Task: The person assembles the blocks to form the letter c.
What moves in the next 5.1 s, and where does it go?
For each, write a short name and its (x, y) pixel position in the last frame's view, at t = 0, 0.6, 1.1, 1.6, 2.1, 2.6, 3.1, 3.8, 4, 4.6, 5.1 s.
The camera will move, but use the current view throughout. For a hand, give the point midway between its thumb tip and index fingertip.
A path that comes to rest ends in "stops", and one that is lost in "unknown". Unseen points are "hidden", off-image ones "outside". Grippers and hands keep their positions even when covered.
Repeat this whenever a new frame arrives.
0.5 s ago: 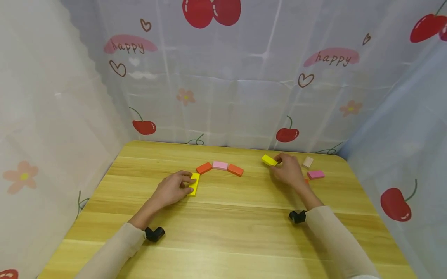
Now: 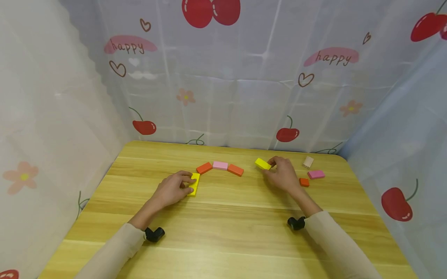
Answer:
short yellow block: (263, 164) (252, 170) (242, 178) (233, 186) (221, 193) (211, 197) (204, 200) (199, 206) (198, 206) (195, 206) (195, 205)
right hand: (268, 168) (258, 174) (248, 182) (239, 189) (227, 196) (217, 200) (210, 204) (205, 211) (203, 211) (201, 209) (202, 207)

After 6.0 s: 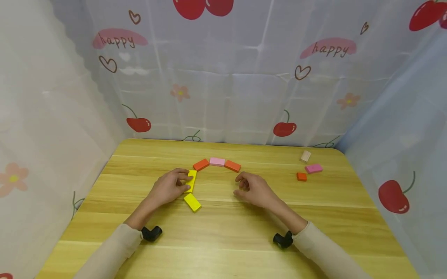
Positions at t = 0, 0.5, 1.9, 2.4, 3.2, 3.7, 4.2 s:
bright pink block: (314, 168) (314, 168) (314, 168) (314, 170) (313, 170) (310, 168) (302, 168)
right hand: (237, 188) (266, 179) (317, 168) (316, 170) (317, 170) (313, 168) (305, 167)

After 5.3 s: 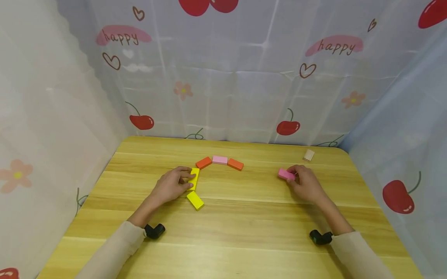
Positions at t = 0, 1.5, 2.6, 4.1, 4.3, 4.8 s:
bright pink block: (286, 175) (260, 185) (241, 192) (219, 207) (217, 208) (214, 209)
right hand: (289, 176) (263, 187) (244, 192) (223, 208) (221, 209) (217, 211)

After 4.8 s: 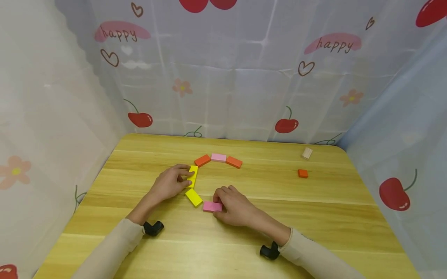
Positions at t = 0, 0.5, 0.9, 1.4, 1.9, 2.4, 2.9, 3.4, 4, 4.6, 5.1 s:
right hand: (216, 209) (215, 208) (216, 208) (229, 198) (252, 182) (284, 166) (304, 160) (309, 156) stops

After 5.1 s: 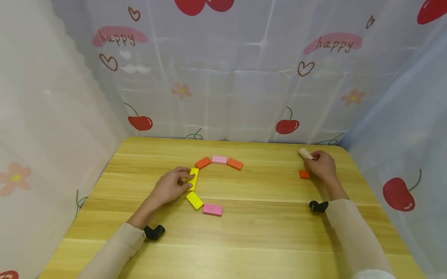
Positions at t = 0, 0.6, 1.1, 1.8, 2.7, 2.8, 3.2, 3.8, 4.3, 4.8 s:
plain wooden block: (306, 154) (297, 157) (288, 160) (277, 166) (264, 181) (263, 182) (258, 186) (247, 195) (240, 199) (236, 204)
right hand: (310, 158) (302, 160) (293, 163) (283, 170) (270, 184) (268, 185) (263, 189) (253, 195) (246, 199) (241, 205)

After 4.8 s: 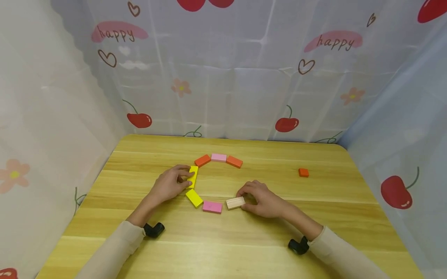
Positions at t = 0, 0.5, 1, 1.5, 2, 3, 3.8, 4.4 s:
right hand: (241, 202) (238, 204) (237, 205) (237, 204) (239, 201) (285, 179) (307, 173) (307, 172)

